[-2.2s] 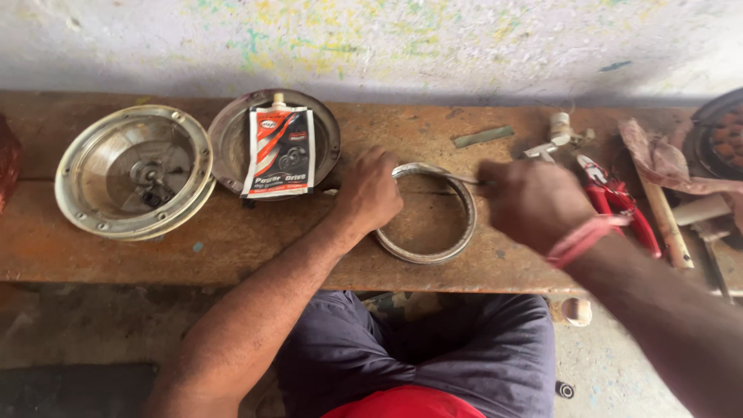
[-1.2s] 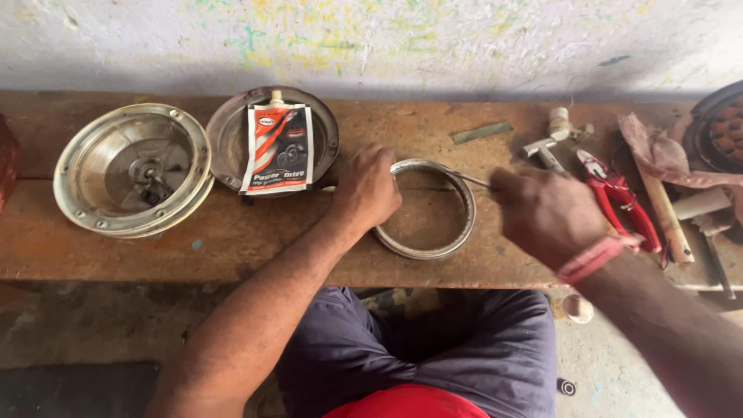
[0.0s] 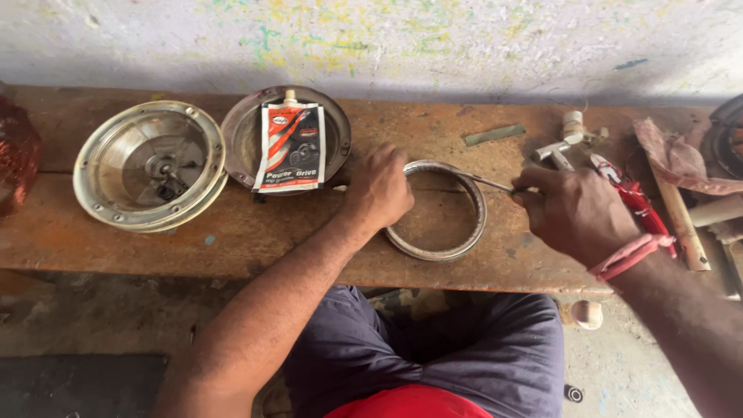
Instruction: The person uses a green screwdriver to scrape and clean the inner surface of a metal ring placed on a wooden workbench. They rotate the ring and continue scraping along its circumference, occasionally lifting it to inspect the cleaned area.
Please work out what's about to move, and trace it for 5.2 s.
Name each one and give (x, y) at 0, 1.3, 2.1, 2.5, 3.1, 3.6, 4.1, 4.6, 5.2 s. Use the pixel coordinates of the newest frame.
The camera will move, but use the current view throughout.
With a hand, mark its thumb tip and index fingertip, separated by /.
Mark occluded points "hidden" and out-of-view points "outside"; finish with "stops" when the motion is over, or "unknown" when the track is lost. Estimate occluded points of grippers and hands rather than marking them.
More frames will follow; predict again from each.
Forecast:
metal ring: (434, 210) (442, 146) (422, 203) (427, 212) (431, 216) stops
green-handled screwdriver: (514, 192) (533, 189) (537, 187) (534, 187) (511, 210) (509, 212) (492, 197) (509, 196) (475, 188)
left hand: (395, 182)/(398, 158) (448, 145)/(443, 134) (421, 143)/(400, 150) (430, 177)/(425, 162) (407, 183)/(407, 167) stops
right hand: (506, 188)/(505, 187) (550, 204)/(557, 187) (552, 201)/(557, 188) (534, 211)/(552, 189) (522, 227)/(515, 204) (521, 229)/(512, 214) (508, 207)/(495, 198) (516, 201)/(505, 193) (493, 199)/(483, 189)

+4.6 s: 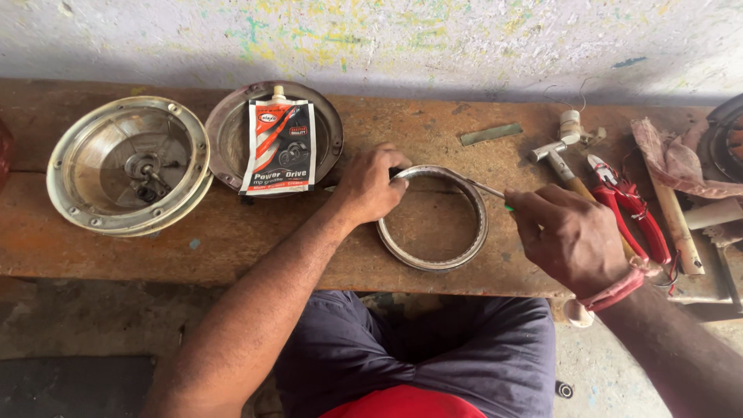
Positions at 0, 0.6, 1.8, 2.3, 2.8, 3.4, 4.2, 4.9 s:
metal ring: (432, 217) (430, 216) (430, 215) (430, 216) (426, 213) (419, 215) (421, 214) (413, 169)
green-handled screwdriver: (505, 199) (470, 189) (467, 186) (491, 186) (504, 175) (510, 177) stops
left hand: (403, 182)/(405, 170) (402, 182)/(406, 167) (403, 180)/(404, 167) (402, 181)/(403, 167) (400, 177)/(400, 164) (415, 165)/(402, 162) (387, 189)/(369, 175) (423, 156)/(443, 118)
right hand: (512, 204)/(501, 195) (489, 201)/(479, 191) (487, 197)/(473, 183) (496, 193)/(490, 182) (509, 189)/(510, 171) (514, 195)/(526, 173) (513, 193)/(526, 173) (519, 191)/(530, 171)

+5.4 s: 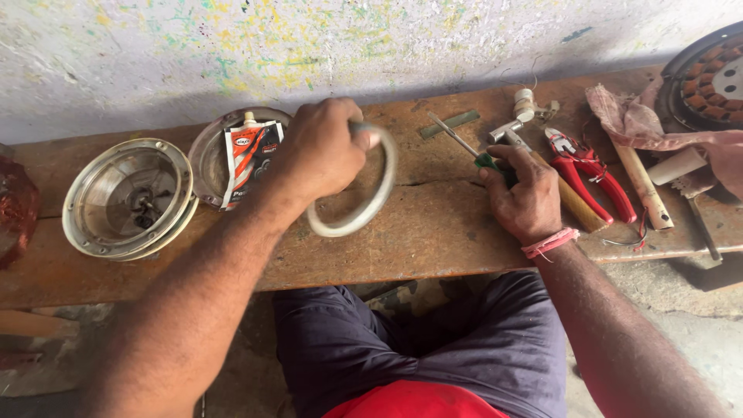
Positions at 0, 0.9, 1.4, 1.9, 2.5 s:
metal ring: (352, 179) (407, 201) (412, 202) (418, 210) (417, 210)
green-handled screwdriver: (477, 156) (463, 179) (463, 175) (469, 181) (459, 176)
left hand: (372, 135)/(361, 132) (378, 176)/(375, 161) (379, 177)/(380, 161) (385, 180)/(388, 166) (385, 182)/(389, 167)
right hand: (484, 171)/(491, 149) (478, 194)/(468, 176) (481, 182)/(465, 175) (491, 187)/(475, 181) (473, 180)/(460, 174)

